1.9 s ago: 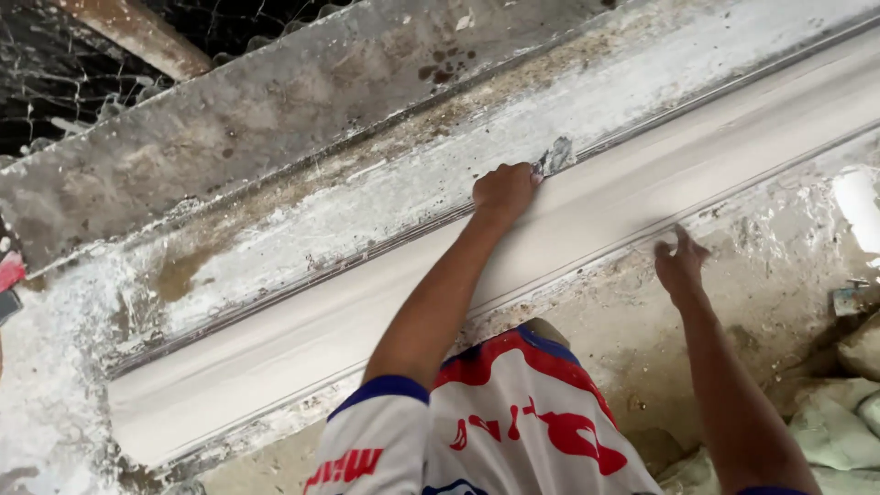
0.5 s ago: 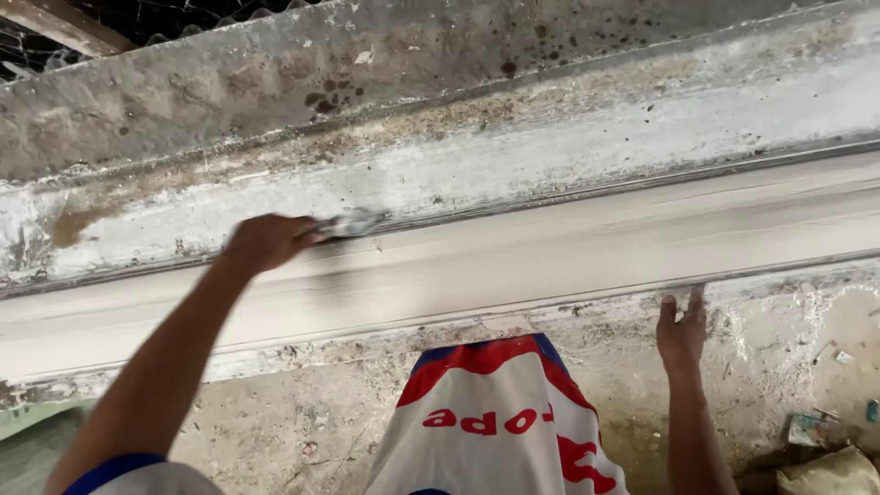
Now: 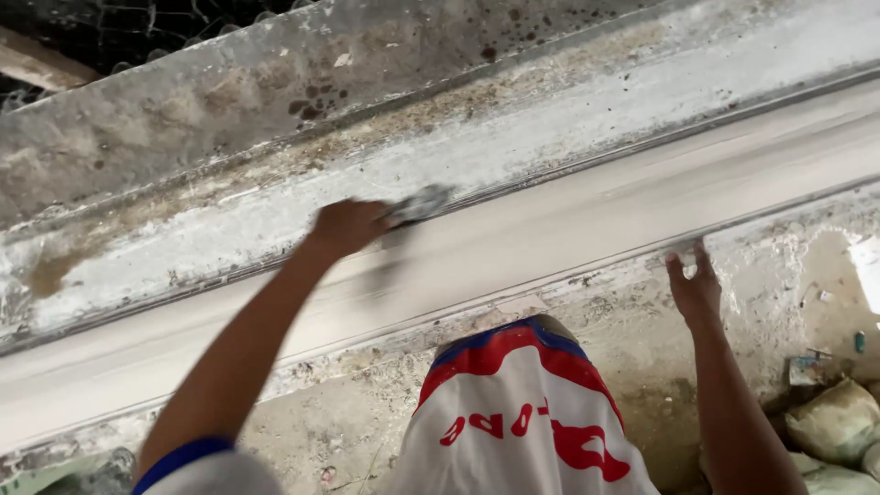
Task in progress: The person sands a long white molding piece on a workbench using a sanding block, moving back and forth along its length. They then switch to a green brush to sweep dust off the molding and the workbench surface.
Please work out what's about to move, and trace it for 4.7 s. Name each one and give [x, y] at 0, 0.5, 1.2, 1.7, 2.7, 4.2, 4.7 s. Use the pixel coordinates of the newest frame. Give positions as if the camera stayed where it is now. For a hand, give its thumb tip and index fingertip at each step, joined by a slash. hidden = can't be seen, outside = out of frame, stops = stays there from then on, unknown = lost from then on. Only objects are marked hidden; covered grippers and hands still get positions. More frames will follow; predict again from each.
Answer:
metal putty scraper: [410, 209] [435, 189] [451, 180] [607, 136] [573, 153] [791, 70] [621, 132]
left hand: [395, 223]/[392, 214] [416, 198]/[408, 191] [440, 191]/[423, 188] [583, 147]/[562, 156] [564, 164]/[546, 169] [775, 86]/[749, 85] [621, 143]/[596, 143]
right hand: [667, 255]/[701, 239] [669, 241]/[703, 224] [770, 201]/[797, 186] [764, 220]/[781, 199] [767, 210]/[781, 196] outside outside

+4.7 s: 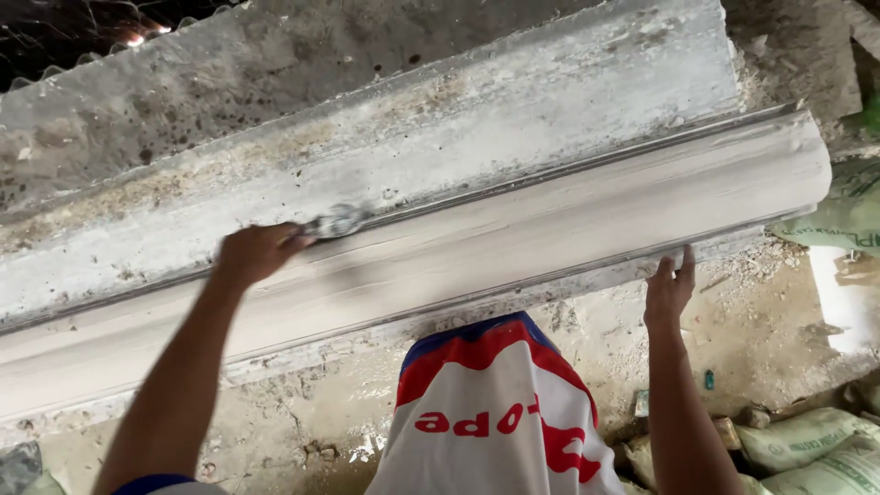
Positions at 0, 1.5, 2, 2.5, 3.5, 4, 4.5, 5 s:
metal putty scraper: [323, 226] [620, 144] [545, 165] [645, 142] [586, 175] [772, 107] [714, 61] [777, 53]
left hand: [306, 243]/[302, 233] [603, 159]/[586, 162] [529, 182]/[509, 176] [635, 159]/[616, 155] [574, 193]/[554, 194] [760, 118]/[739, 117] [663, 92]/[700, 77] [758, 62]/[758, 55]
right hand: [667, 257]/[686, 241] [718, 256]/[719, 246] [727, 249]/[738, 241] [713, 241]/[718, 232] [732, 239]/[740, 231] [730, 241]/[740, 232] stops

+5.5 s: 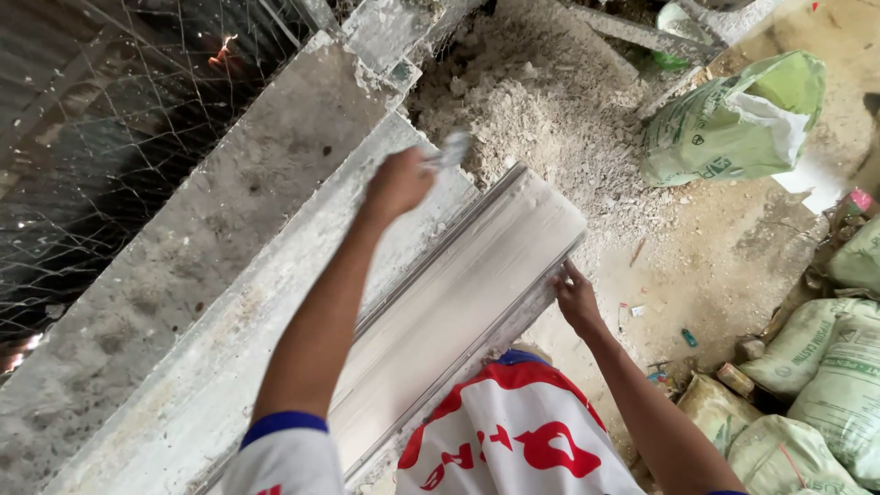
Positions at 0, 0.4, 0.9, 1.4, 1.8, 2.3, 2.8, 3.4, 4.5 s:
metal putty scraper: [444, 155] [447, 141] [439, 141] [307, 404] outside outside outside outside outside
left hand: [431, 176]/[424, 179] [416, 148]/[410, 154] [408, 166]/[410, 158] [330, 439]/[306, 428] outside outside outside outside outside
right hand: [554, 275]/[566, 257] [556, 279]/[565, 259] [555, 270]/[565, 253] [519, 232]/[523, 215] [297, 425]/[304, 419] outside outside outside outside

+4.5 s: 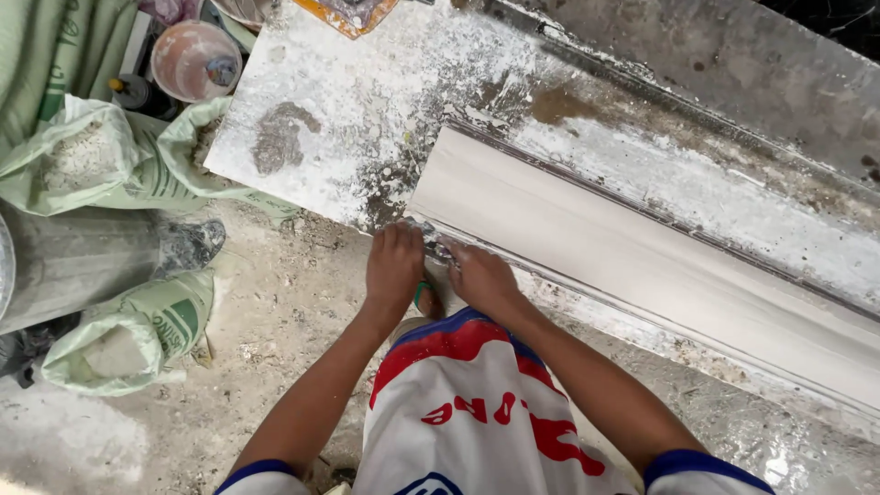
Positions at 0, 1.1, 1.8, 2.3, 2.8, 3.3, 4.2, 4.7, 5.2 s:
metal putty scraper: [435, 245] [474, 260] [487, 264] [482, 264] [457, 249] [425, 241] [494, 248] [466, 229] [442, 227]
left hand: [413, 251]/[412, 230] [452, 267]/[451, 246] [466, 276]/[463, 252] [457, 277]/[455, 256] [436, 262]/[436, 241] [406, 250]/[402, 231] [426, 279]/[418, 255] [425, 284]/[424, 281] [421, 289]/[422, 286]
right hand: [451, 270]/[442, 240] [492, 287]/[483, 257] [508, 292]/[496, 260] [500, 288]/[490, 262] [477, 274]/[466, 247] [447, 267]/[437, 242] [504, 271]/[502, 253] [475, 254]/[479, 236] [458, 251]/[461, 229]

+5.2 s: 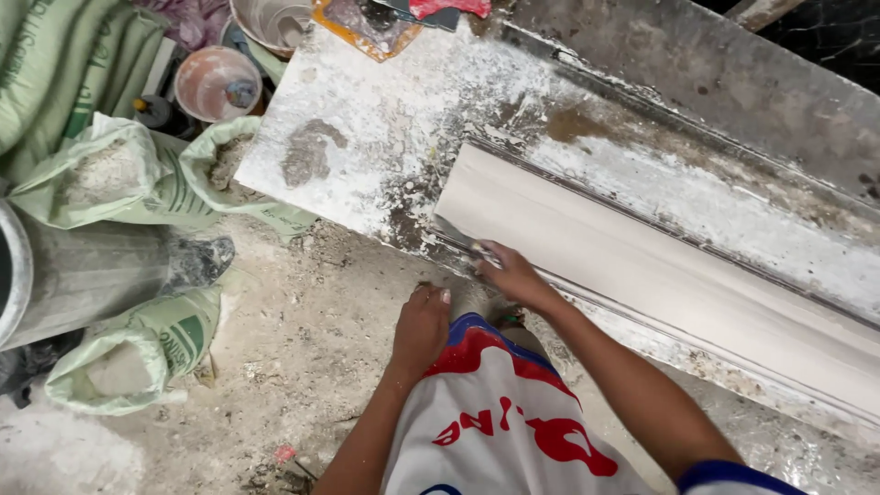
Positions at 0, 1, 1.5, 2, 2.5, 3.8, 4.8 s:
metal putty scraper: [462, 239] [402, 239] [308, 147] [267, 122] [259, 114] [557, 274] [541, 282]
left hand: [445, 298]/[445, 296] [422, 280]/[438, 284] [325, 181]/[325, 177] [284, 154]/[263, 137] [269, 127]/[278, 133] [526, 272]/[540, 271] [516, 273]/[533, 270]
right hand: [478, 262]/[480, 242] [424, 274]/[432, 246] [500, 312]/[494, 296] [500, 296]/[501, 285] [498, 301]/[493, 306] [516, 293]/[531, 307] [514, 299]/[526, 306]

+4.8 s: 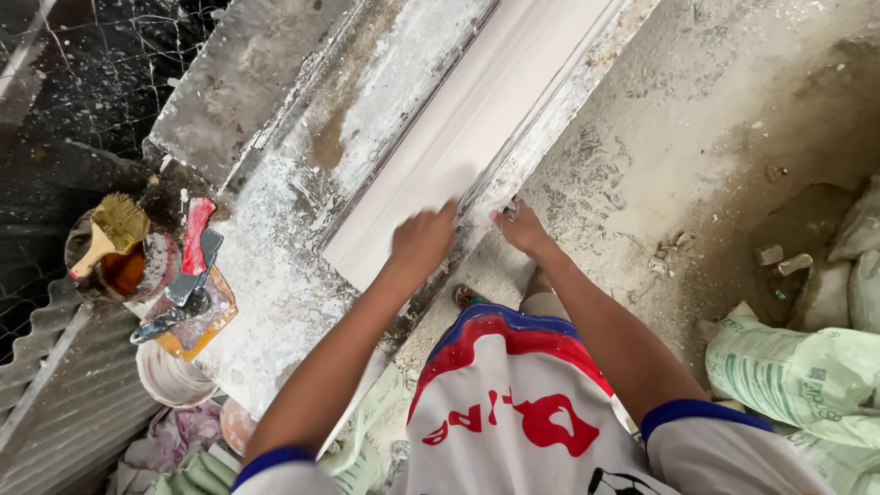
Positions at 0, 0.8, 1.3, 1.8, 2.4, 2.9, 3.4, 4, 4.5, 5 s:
metal putty scraper: [463, 201] [498, 183] [489, 195] [556, 128] [632, 52] [480, 206] [600, 66] [506, 162] [634, 24] [561, 118]
left hand: [442, 226]/[450, 203] [481, 218]/[486, 216] [471, 228]/[472, 219] [541, 165]/[539, 163] [633, 101]/[625, 99] [473, 230]/[460, 222] [595, 105]/[590, 74] [492, 202]/[492, 172] [609, 67]/[617, 37] [542, 159]/[545, 127]
right hand: [492, 214]/[509, 198] [497, 219]/[503, 211] [499, 225]/[509, 216] [614, 155]/[608, 142] [634, 79]/[617, 88] [648, 56]/[643, 69] [653, 54]/[647, 69] [648, 58]/[646, 71] [653, 61]/[649, 75] [664, 51]/[665, 71]

